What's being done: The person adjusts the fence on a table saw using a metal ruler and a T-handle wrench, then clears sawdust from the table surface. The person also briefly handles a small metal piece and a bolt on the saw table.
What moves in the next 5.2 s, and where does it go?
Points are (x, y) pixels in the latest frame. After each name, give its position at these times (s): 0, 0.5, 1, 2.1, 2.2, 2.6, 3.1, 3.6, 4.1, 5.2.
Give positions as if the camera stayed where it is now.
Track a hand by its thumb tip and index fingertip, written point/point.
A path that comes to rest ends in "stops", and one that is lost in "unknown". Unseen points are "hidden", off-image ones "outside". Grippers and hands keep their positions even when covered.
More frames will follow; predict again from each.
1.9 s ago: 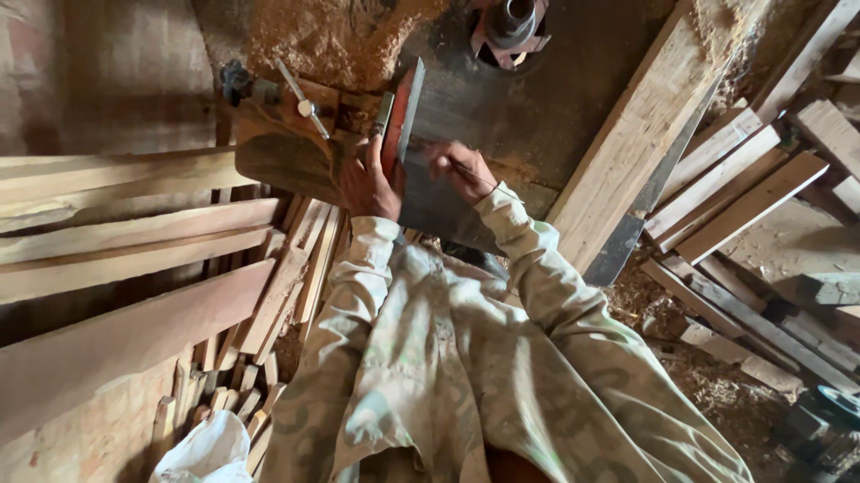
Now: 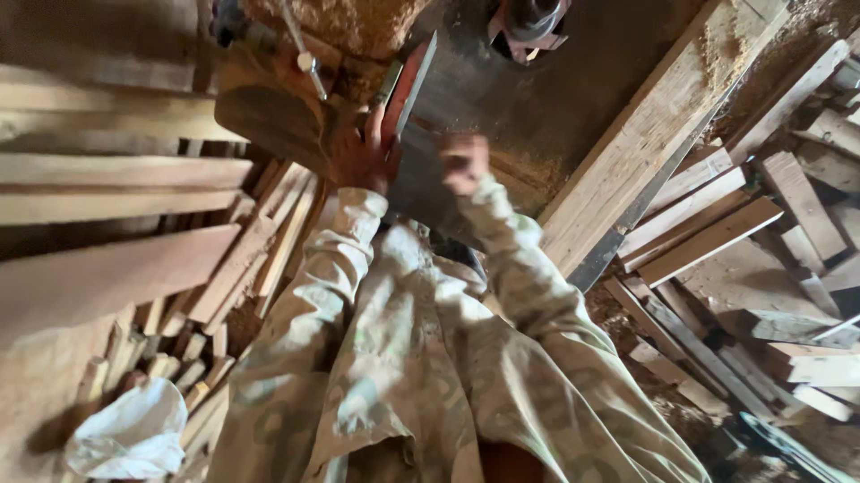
steel ruler: (433, 142) (520, 267) (434, 187) (646, 125) (642, 130) (558, 107) (521, 152) (558, 249) (487, 200) (561, 231)
right hand: (450, 169)/(454, 150) (494, 236)/(504, 225) (412, 198)/(430, 183) (597, 119)/(592, 148) (598, 114)/(580, 147) (536, 76)/(513, 121) (473, 134)/(476, 127) (511, 222)/(528, 206) (462, 184)/(475, 180) (524, 274)/(563, 273)

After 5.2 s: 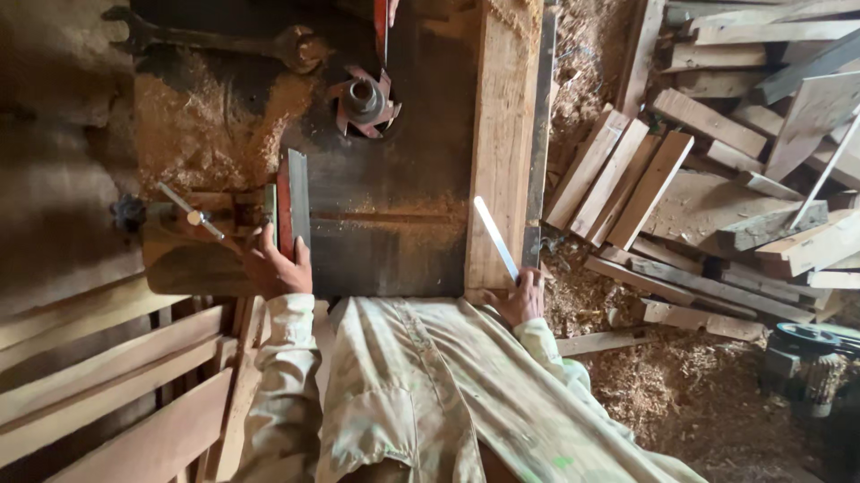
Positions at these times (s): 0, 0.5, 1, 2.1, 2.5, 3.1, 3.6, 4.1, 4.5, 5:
steel ruler: (499, 244) (499, 232) (481, 219) (402, 209) (401, 209) (398, 197) (420, 160) (432, 156) (372, 217) (444, 239)
left hand: (299, 238)/(267, 224) (296, 239)/(267, 220) (298, 238)/(267, 218) (309, 233)/(280, 214) (311, 233)/(283, 213) (313, 231)/(286, 212) (315, 228)/(288, 208) (316, 228)/(289, 210) (314, 232)/(288, 212) (311, 235)/(285, 215)
right hand: (486, 296)/(519, 279) (485, 277)/(518, 263) (487, 263)/(493, 262) (416, 212)/(394, 198) (419, 208)/(408, 195) (381, 202)/(376, 194) (394, 174)/(393, 170) (410, 176)/(417, 174) (380, 223)/(389, 217) (455, 256)/(450, 247)

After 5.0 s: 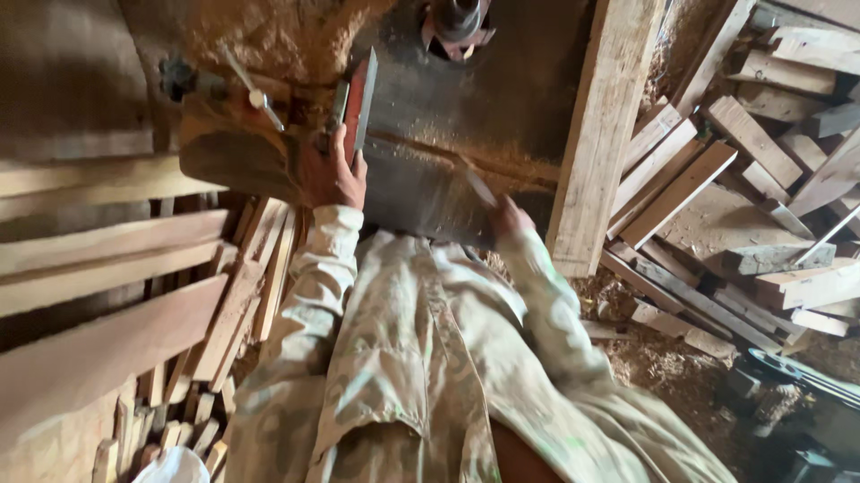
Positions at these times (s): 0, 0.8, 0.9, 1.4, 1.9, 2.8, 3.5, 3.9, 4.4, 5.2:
steel ruler: (484, 192) (482, 191) (449, 199) (497, 234) (462, 183) (521, 237) (535, 221) (466, 149) (587, 139) (509, 135)
right hand: (491, 212)/(487, 202) (472, 195)/(474, 207) (452, 200)/(455, 213) (485, 208)/(484, 217) (460, 184)/(460, 194) (513, 226)/(510, 230) (531, 230)/(518, 239) (451, 150)/(452, 148) (544, 151)/(547, 152) (482, 141)/(481, 139)

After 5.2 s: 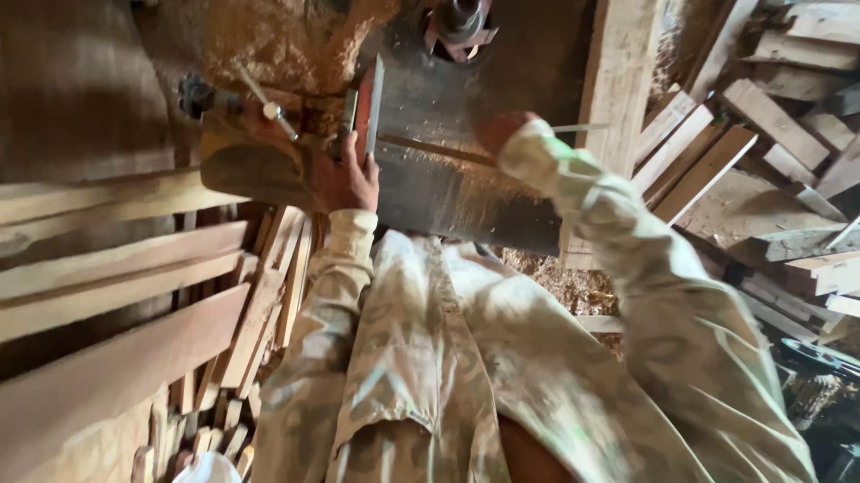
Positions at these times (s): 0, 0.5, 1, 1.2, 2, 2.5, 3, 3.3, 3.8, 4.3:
steel ruler: (517, 131) (523, 148) (369, 121) (360, 120) (466, 151) (478, 146) (461, 158) (459, 173) (489, 180) (520, 180)
red fence with T-handle clamp: (364, 121) (364, 121) (362, 141) (362, 144) (474, 177) (471, 186) (468, 187) (471, 183) (499, 184) (525, 195)
left hand: (372, 154)/(351, 131) (372, 153)/(354, 131) (368, 169)/(320, 151) (370, 185)/(327, 174) (466, 209)/(436, 198) (470, 208)/(443, 197) (464, 230)/(429, 211) (460, 229)/(431, 207) (486, 228)/(459, 218) (514, 240)/(487, 239)
right hand: (490, 139)/(489, 137) (502, 158)/(499, 154) (347, 127)/(339, 107) (338, 136)/(333, 109) (454, 164)/(448, 143) (456, 158)/(455, 142) (449, 162)/(450, 152) (442, 193)/(442, 168) (474, 199)/(471, 175) (497, 201)/(502, 185)

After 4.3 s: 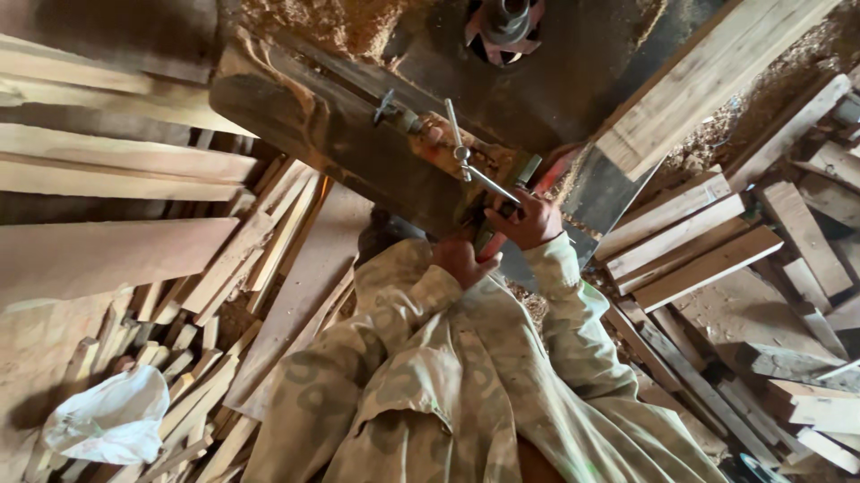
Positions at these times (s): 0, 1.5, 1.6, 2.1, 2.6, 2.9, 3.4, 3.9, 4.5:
steel ruler: (517, 201) (471, 183) (468, 177) (484, 155) (499, 179) (494, 180) (490, 193) (402, 135) (521, 142)
red fence with T-handle clamp: (517, 217) (495, 192) (497, 188) (501, 184) (515, 206) (514, 210) (506, 210) (426, 161) (416, 143)
left hand: (497, 260)/(472, 250) (482, 229)/(453, 211) (485, 228)/(455, 209) (493, 208)/(458, 194) (510, 221)/(477, 210) (513, 228)/(481, 220) (503, 230)/(468, 215) (433, 180)/(390, 172) (419, 170)/(376, 165)
right hand: (488, 215)/(499, 200) (476, 203)/(482, 174) (477, 199)/(479, 172) (471, 183)/(475, 138) (504, 202)/(500, 156) (506, 203)/(504, 163) (499, 209)/(499, 182) (415, 155)/(405, 122) (541, 144)/(533, 139)

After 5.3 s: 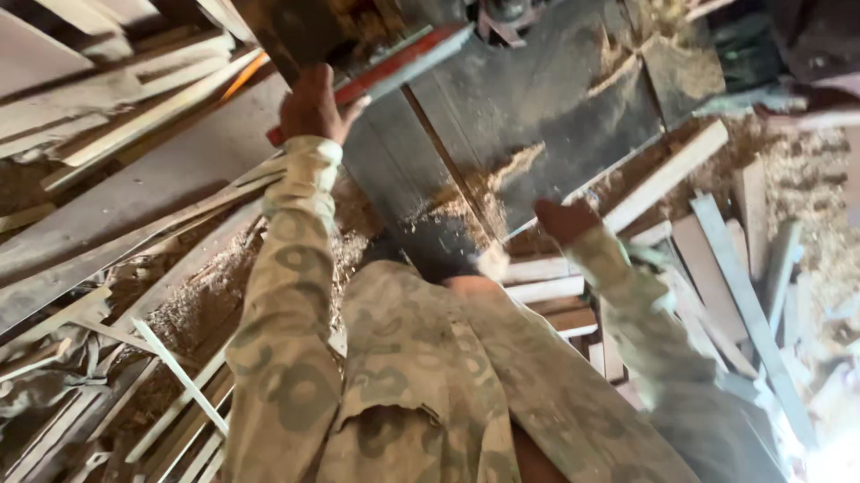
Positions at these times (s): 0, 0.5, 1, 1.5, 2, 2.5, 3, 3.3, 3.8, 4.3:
steel ruler: (466, 159) (467, 176) (492, 222) (488, 223) (527, 264) (496, 257) (410, 131) (444, 195) (452, 224) (450, 229)
left hand: (367, 98)/(327, 67) (367, 102)/(330, 73) (368, 100)/(330, 74) (370, 90)/(329, 54) (374, 81)/(323, 32) (371, 86)/(323, 43) (371, 106)/(337, 78) (346, 114)/(331, 87) (335, 24)/outside outside
right hand: (541, 211)/(535, 198) (490, 191)/(475, 166) (519, 245)/(515, 232) (498, 235)/(493, 224) (532, 275)/(537, 262) (492, 270)/(499, 259) (426, 148)/(430, 139) (432, 193)/(436, 185) (447, 238)/(453, 240) (444, 244)/(451, 243)

